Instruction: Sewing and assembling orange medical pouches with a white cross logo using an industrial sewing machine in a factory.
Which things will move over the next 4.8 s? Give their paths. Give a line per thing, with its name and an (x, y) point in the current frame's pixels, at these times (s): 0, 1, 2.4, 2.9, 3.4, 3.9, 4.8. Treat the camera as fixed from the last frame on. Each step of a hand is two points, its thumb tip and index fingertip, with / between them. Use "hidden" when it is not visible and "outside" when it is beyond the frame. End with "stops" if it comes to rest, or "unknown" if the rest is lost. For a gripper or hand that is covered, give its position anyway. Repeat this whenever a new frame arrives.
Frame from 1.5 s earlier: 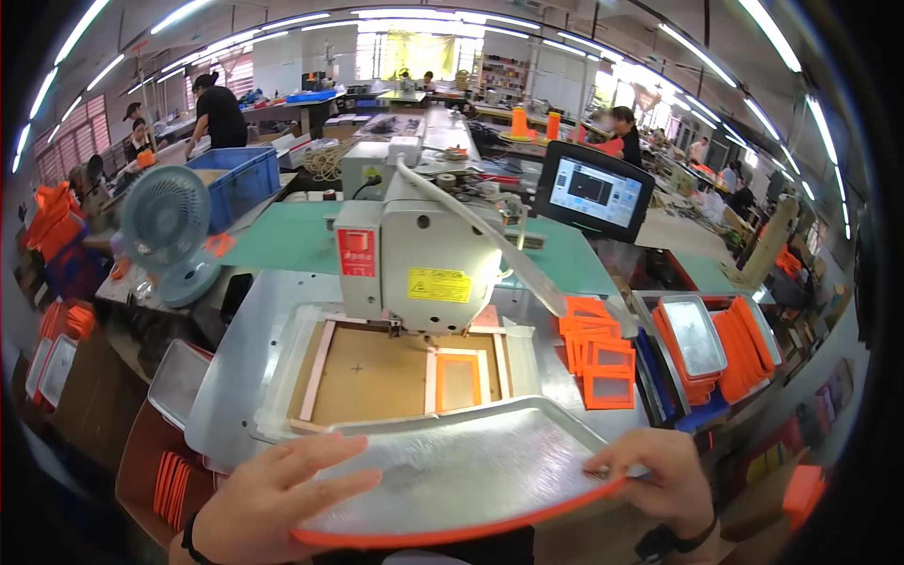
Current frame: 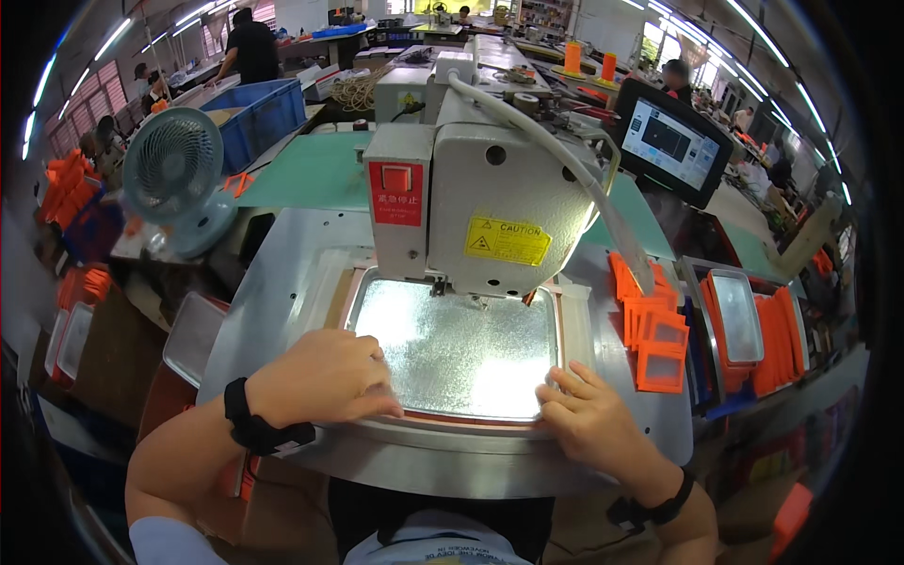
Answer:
orange pouch panel with silver lining and white cross: (452, 350) (461, 348) (454, 352) (450, 348) (442, 349) (425, 341) (435, 326)
left hand: (384, 412)/(387, 382) (425, 407)/(453, 326) (422, 428)/(474, 360) (422, 425)/(476, 359) (417, 423)/(468, 362) (393, 419)/(444, 358) (397, 356)/(426, 311)
right hand: (547, 420)/(552, 412) (542, 428)/(547, 411) (548, 407)/(552, 316) (553, 404)/(556, 316) (546, 408)/(549, 319) (519, 404)/(528, 325) (511, 327)/(516, 293)

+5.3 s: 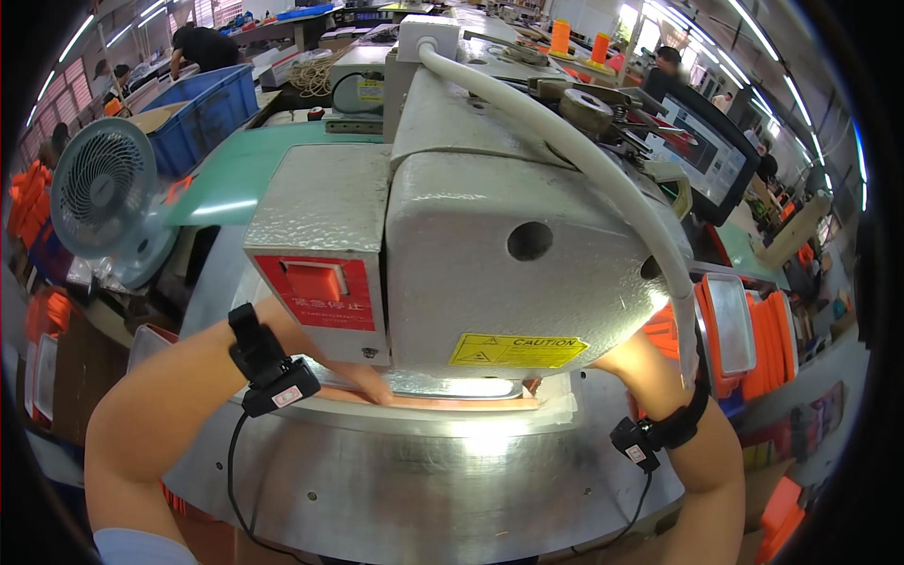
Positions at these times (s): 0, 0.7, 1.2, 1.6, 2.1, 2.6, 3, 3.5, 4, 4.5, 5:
orange pouch panel with silver lining and white cross: (431, 383) (447, 383) (437, 377) (434, 412) (385, 425) (276, 417) (132, 435) (173, 425) (160, 367) (140, 392) (156, 378)
right hand: (526, 365)/(526, 299) (537, 367)/(541, 296) (542, 405)/(538, 325) (539, 435)/(557, 362) (503, 428)/(507, 405) (430, 433)/(419, 399) (482, 436)/(481, 430) (476, 431)/(473, 427) (527, 344)/(528, 353) (447, 496)/(443, 470) outside/(392, 528)

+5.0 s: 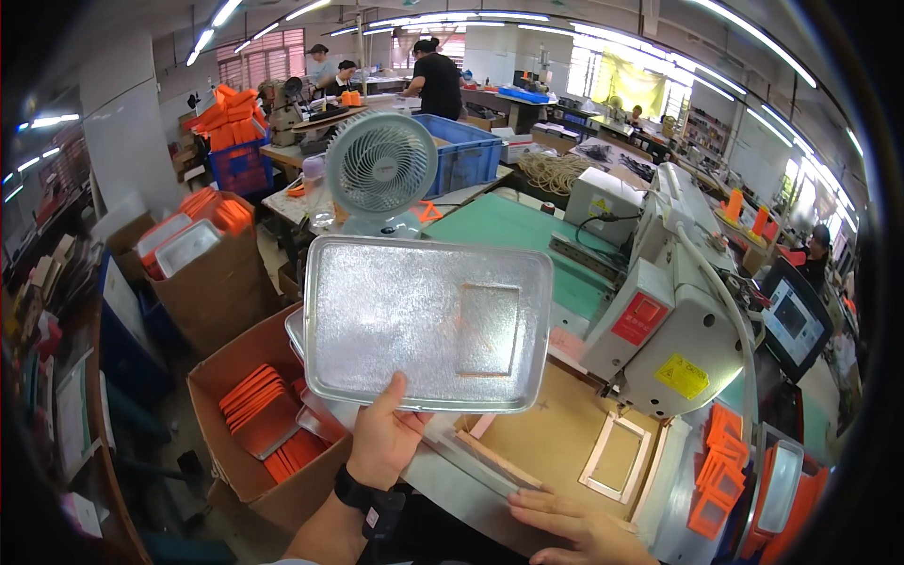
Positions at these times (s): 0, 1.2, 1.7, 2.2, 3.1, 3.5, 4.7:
orange pouch panel with silver lining and white cross: (427, 325) (304, 330) (301, 332) (256, 331) (351, 324) stops
small orange-framed clear window: (709, 516) (709, 516) (709, 516) (709, 516) (709, 516) (709, 516) (703, 491)
left hand: (397, 374)/(402, 359) (362, 342)/(402, 337) (343, 340)/(366, 342) (218, 348)/(189, 337) (355, 334)/(365, 314) (558, 508)/(590, 484) (517, 472)/(548, 456)
right hand: (530, 552)/(525, 505) (539, 535)/(532, 526) (539, 535)/(531, 526) (537, 532)/(529, 524) (574, 544)/(599, 499) outside/(561, 547) (721, 487)/(723, 483)

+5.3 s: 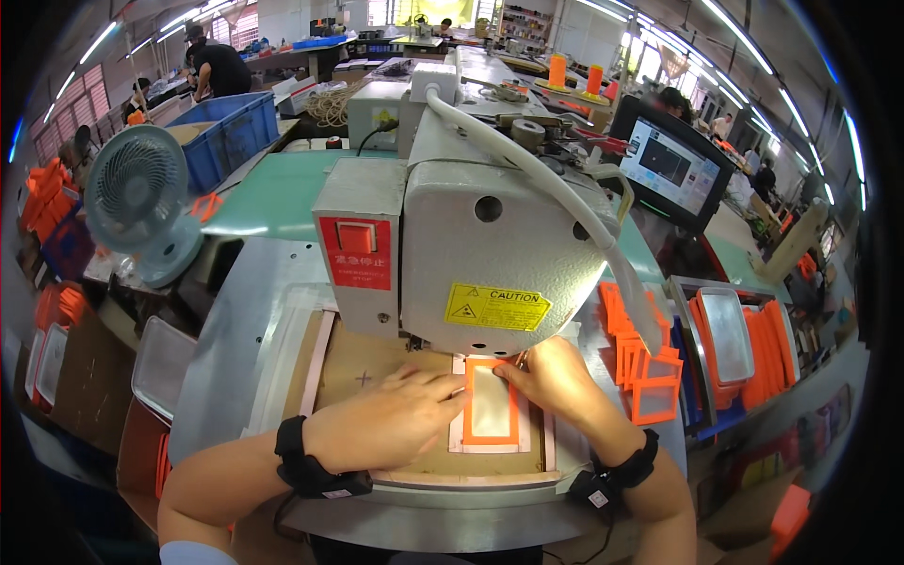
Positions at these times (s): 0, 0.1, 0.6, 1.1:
left hand: (431, 431)/(462, 394) (438, 431)/(465, 391) (447, 439)/(468, 390) (438, 439)/(477, 407)
right hand: (502, 371)/(509, 366) (500, 371)/(508, 368) (530, 382)/(515, 371) (515, 422)/(513, 367)

